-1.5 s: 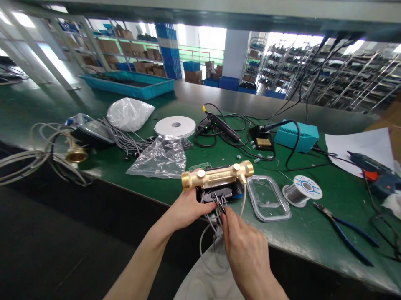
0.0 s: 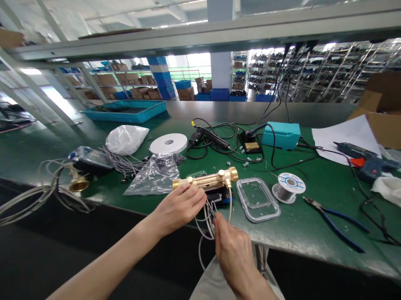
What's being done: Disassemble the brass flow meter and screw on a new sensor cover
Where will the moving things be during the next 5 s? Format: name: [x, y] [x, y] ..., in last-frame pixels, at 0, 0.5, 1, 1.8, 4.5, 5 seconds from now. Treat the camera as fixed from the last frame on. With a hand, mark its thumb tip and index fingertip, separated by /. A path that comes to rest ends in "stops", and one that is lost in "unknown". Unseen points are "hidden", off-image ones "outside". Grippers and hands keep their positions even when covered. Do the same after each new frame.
brass flow meter with black housing and cables: [209, 187] [212, 185] [216, 184] [217, 191] [206, 187] [206, 187]
metal tweezers: [214, 212] [232, 216] [229, 212] [224, 212] hidden [354, 189]
left hand: [200, 199]/[207, 198] [205, 201]/[211, 199] [214, 195]/[212, 197] [225, 190]/[227, 189] [167, 146]/[158, 143] unknown
right hand: [219, 224]/[215, 217] [239, 233]/[236, 221] [235, 222]/[232, 221] [234, 222]/[231, 223] unknown

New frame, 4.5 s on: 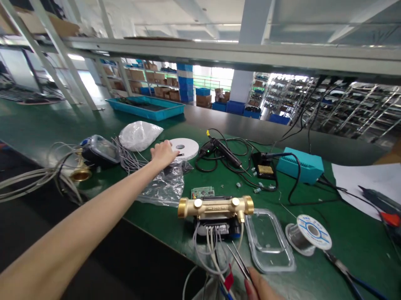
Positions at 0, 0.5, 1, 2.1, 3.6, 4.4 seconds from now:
brass flow meter with black housing and cables: [216, 216] [216, 216] [216, 216] [222, 220] [202, 223] [204, 221]
metal tweezers: hidden outside hidden [365, 254] stops

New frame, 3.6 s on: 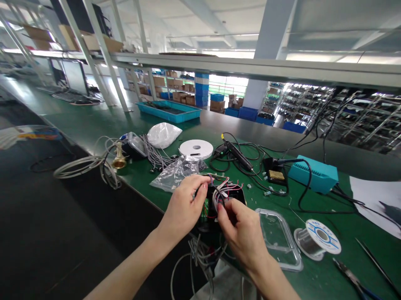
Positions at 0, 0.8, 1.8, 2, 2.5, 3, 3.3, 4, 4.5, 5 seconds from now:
brass flow meter with black housing and cables: [218, 208] [219, 208] [217, 207] [215, 208] [215, 207] [219, 205] [220, 204] [222, 203] stops
left hand: [206, 185]/[212, 182] [217, 197]/[214, 195] [212, 194]/[214, 198] [211, 195]/[212, 197] [205, 195]/[208, 197] [223, 222]/[210, 184] [227, 223]/[211, 175] [224, 221]/[210, 175] stops
right hand: [221, 208]/[222, 218] [230, 188]/[233, 197] [222, 202]/[217, 201] [214, 205]/[216, 207] [216, 202]/[218, 208] [229, 190]/[224, 203] [229, 187]/[226, 201] [233, 182]/[231, 198] [235, 181]/[234, 197] [237, 180]/[236, 193]

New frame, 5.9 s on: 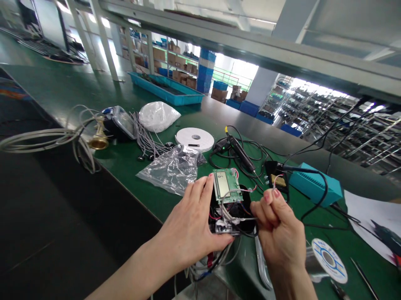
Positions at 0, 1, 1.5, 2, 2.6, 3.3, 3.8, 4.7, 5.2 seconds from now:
brass flow meter with black housing and cables: [231, 213] [225, 207] [224, 210] [225, 213] [227, 210] [230, 209] [231, 208] [229, 207] [228, 203]
left hand: [226, 232]/[214, 178] [226, 229]/[213, 177] [226, 229]/[213, 176] [227, 230]/[217, 178] [229, 228]/[218, 177] [231, 225]/[218, 175] stops
right hand: [272, 190]/[271, 208] [216, 203]/[227, 215] [224, 210]/[221, 220] [243, 196]/[236, 211] [250, 195]/[243, 210] [257, 193]/[249, 208] [262, 192]/[255, 210] [248, 187]/[247, 206] [254, 187]/[250, 203]

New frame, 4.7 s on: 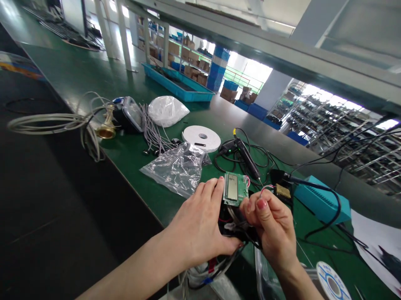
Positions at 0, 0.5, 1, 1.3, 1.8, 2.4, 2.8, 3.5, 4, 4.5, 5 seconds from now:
brass flow meter with black housing and cables: [234, 218] [234, 215] [235, 214] [237, 214] [238, 214] [248, 214] [247, 214] [232, 218] [229, 211] [227, 212] [229, 209]
left hand: [233, 237]/[224, 182] [234, 237]/[227, 183] [234, 238]/[227, 183] [234, 236]/[228, 183] [236, 238]/[229, 184] [239, 238]/[231, 182] [246, 230]/[237, 216] [230, 188]/[221, 190] [231, 188]/[225, 189] [230, 187]/[224, 189] [228, 187]/[223, 188]
right hand: [259, 201]/[255, 222] [266, 203]/[259, 220] [270, 198]/[264, 219] [273, 196]/[265, 214] [278, 196]/[271, 211] [309, 175]/[301, 194] [299, 188]/[296, 167] [248, 256]/[234, 238] [247, 221]/[238, 208] [237, 228]/[235, 219] [219, 215]/[214, 213]

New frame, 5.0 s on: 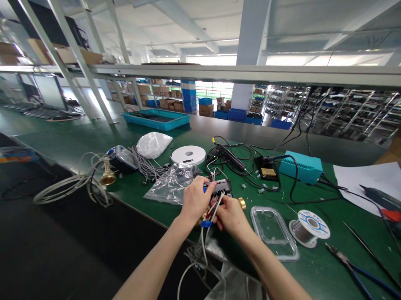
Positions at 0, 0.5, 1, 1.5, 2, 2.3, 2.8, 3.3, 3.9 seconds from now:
right hand: [211, 205]/[209, 206] [218, 203]/[214, 207] [229, 211]/[228, 214] [224, 205]/[220, 205] [224, 209]/[223, 217] [227, 210]/[225, 216] [223, 202]/[218, 210] [224, 209]/[221, 212] [227, 215]/[223, 216]

